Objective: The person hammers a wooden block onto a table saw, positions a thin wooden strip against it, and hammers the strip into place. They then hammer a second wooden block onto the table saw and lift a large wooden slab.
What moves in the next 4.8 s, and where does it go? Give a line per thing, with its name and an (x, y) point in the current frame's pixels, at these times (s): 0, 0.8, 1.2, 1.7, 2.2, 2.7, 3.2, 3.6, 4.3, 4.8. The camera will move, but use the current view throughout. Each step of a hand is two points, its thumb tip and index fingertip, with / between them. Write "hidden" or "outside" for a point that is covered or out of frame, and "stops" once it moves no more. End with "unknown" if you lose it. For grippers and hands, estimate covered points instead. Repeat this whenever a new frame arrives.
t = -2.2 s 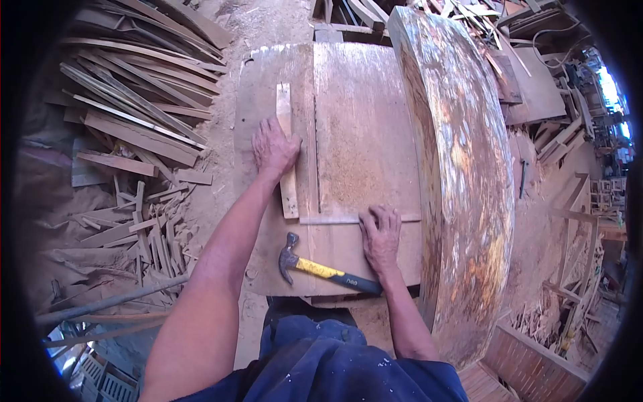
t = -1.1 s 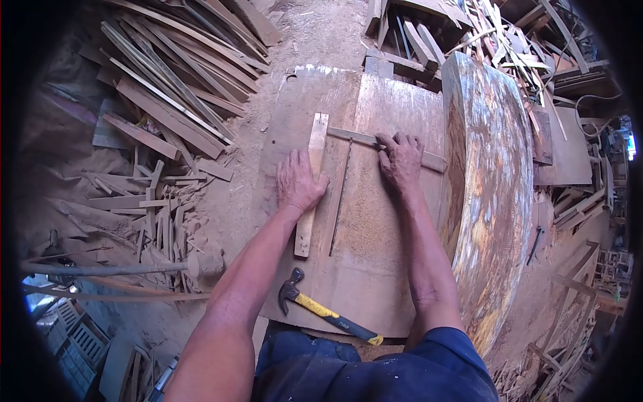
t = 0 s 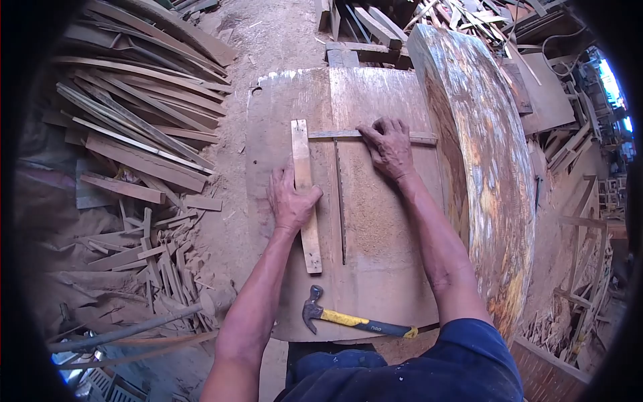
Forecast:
thin wooden strip: (372, 135) (373, 135) (377, 118) (483, 157) (481, 317) (477, 326) (476, 320) (479, 313) (395, 147) (375, 136)
large weathered wooden slab: (486, 176) (486, 176) (486, 176) (486, 176) (486, 176) (486, 176) (510, 202) (513, 214) (503, 183) (503, 183)
pale wooden block: (305, 197) (306, 194) (305, 195) (302, 194) (309, 201) (316, 179) (316, 179) (316, 179) (306, 198) (306, 198)
left hand: (316, 189)/(294, 159) (312, 166)/(292, 142) (314, 166)/(292, 137) (314, 169)/(291, 139) (312, 165)/(293, 140) (445, 127)/(419, 112) (481, 144)/(468, 135) (498, 137)/(471, 118) (317, 174)/(289, 146) (317, 177)/(291, 144)
right hand: (368, 141)/(360, 129) (370, 141)/(361, 127) (377, 119)/(373, 111) (454, 165)/(493, 158) (455, 308)/(492, 306) (453, 318)/(487, 319) (454, 315)/(486, 315) (463, 306)/(494, 304) (386, 151)/(380, 141) (367, 141)/(362, 132)

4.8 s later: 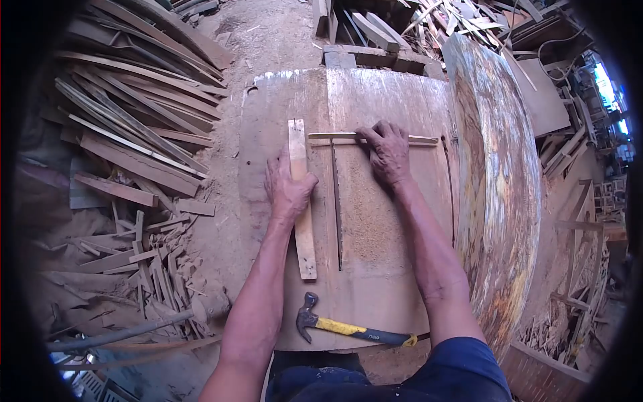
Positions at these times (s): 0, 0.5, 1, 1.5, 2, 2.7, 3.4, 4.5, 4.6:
thin wooden strip: (373, 137) (367, 134) (369, 136) (373, 136) (377, 139) (382, 120) stops
yellow and black claw hammer: (352, 330) (352, 330) (352, 330) (352, 330) (352, 330) (347, 325) (397, 182) (340, 115) (358, 103)
pale wooden block: (301, 199) (302, 199) (302, 200) (302, 199) (300, 200) (302, 200) (305, 194) (300, 179) (300, 177)
left hand: (313, 177)/(287, 143) (313, 178)/(287, 143) (310, 177)/(289, 143) (311, 157)/(289, 140) (311, 158)/(292, 138) (310, 152)/(287, 138) stops
right hand: (365, 141)/(359, 132) (363, 139)/(352, 130) (363, 140)/(351, 129) (357, 139)/(351, 129) (357, 139)/(351, 128) (337, 316)/(345, 297) (401, 205)/(410, 169) (356, 123)/(339, 96) (360, 108)/(352, 74)

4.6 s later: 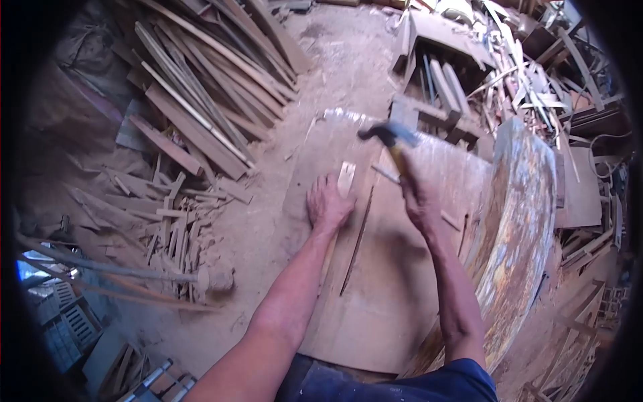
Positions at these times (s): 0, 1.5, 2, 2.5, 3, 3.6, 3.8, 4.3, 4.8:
thin wooden strip: (402, 184) (402, 184) (402, 184) (417, 229) (377, 310) (371, 307) (373, 307) (384, 311) (384, 311)
yellow and black claw hammer: (404, 169) (397, 283) (325, 338) (325, 338) (325, 338) (325, 338) (325, 338) (325, 338) (326, 361)
pale wooden block: (337, 211) (332, 232) (331, 231) (331, 232) (331, 233) stops
left hand: (353, 191)/(335, 175) (352, 192)/(336, 178) (354, 191)/(335, 176) (353, 192)/(335, 176) (353, 192)/(334, 177) (356, 186)/(333, 174) (324, 184)/(323, 177) (287, 270)/(289, 260) (309, 287)/(313, 281)
right hand: (402, 178)/(404, 150) (383, 297)/(390, 275) (363, 289)/(369, 279) (417, 233)/(420, 218) (378, 316)/(371, 300) (369, 313)/(364, 297) (368, 312)/(363, 298) (357, 327)/(359, 315) (308, 358)/(318, 353)

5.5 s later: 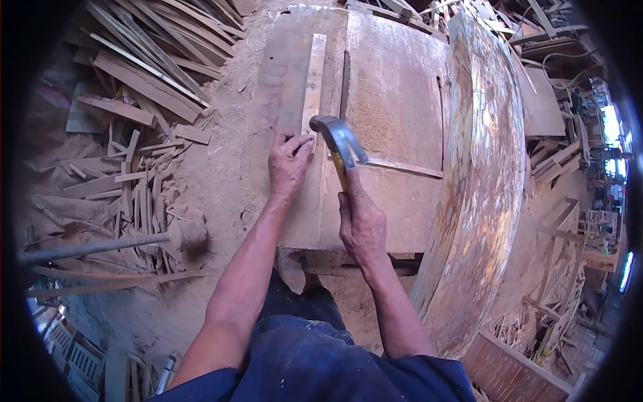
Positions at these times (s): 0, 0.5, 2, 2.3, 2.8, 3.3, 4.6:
thin wooden strip: (392, 165) (392, 165) (392, 165) (392, 165) (392, 165) (362, 171) (470, 355)
yellow and black claw hammer: (347, 181) (360, 192) (345, 171) (345, 176) (357, 348) (294, 398) (468, 358)
left hand: (309, 145)/(308, 137) (315, 157)/(296, 139) (316, 157)/(297, 138) (315, 158)/(297, 139) (281, 199)/(258, 173) (339, 179)/(341, 170) (475, 353)/(482, 341)
right hand: (343, 198)/(353, 161) (345, 205)/(349, 173) (339, 193)/(347, 156) (337, 194)/(347, 160) (346, 349)/(370, 331) (287, 396)/(290, 396) (470, 350)/(468, 350)

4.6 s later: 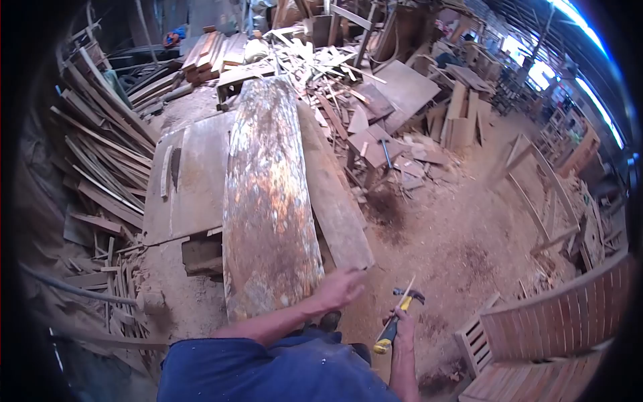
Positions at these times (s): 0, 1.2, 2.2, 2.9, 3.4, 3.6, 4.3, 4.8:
thin wooden strip: (397, 312) (365, 146) hidden hidden hidden hidden hidden hidden
yellow and black claw hammer: (398, 317) (373, 144) (378, 155) stops
large weathered wooden slab: (269, 191) (269, 191) (269, 191) (256, 197) (235, 203) (213, 212) (206, 225) (230, 217)
left hand: (359, 290)/(360, 273) (307, 192)/(285, 172) (310, 188)/(285, 173) (229, 290)/(243, 291) (205, 287)/(220, 286) (177, 284)/(193, 285) (178, 295)/(192, 293) (234, 327)/(243, 323)
right hand: (397, 308)/(395, 309) (376, 158)/(376, 147) (359, 214)/(358, 211) (318, 282)/(309, 282) (290, 291)/(281, 287) (247, 307)/(245, 301) (253, 304)/(265, 304) (312, 299)/(320, 295)

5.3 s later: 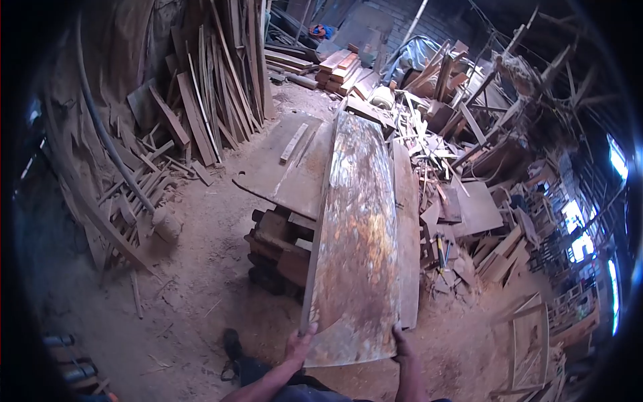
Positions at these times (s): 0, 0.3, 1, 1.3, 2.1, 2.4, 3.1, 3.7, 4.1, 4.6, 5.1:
large weathered wooden slab: (357, 226) (321, 209) (298, 185) (297, 174) (311, 179) (307, 174) (294, 182) (313, 179) (323, 187) (330, 212) (343, 224)
left hand: (314, 326)/(310, 331) (243, 293)/(248, 297) (221, 273)/(221, 273) (225, 259)/(227, 261) (239, 261)/(233, 261) (251, 269)/(240, 267) (259, 274)/(245, 275) (260, 273)/(249, 270) (257, 269)/(244, 265) (247, 256)/(242, 265) (269, 283)/(265, 291)
right hand: (393, 327)/(384, 325) (333, 325)/(319, 327) (311, 320)/(301, 331) (309, 294)/(296, 308) (319, 301)/(314, 309) (333, 293)/(330, 308) (353, 300)/(351, 309) (348, 291)/(339, 293) (343, 292)/(330, 292) (329, 290)/(316, 285) (355, 301)/(340, 297)

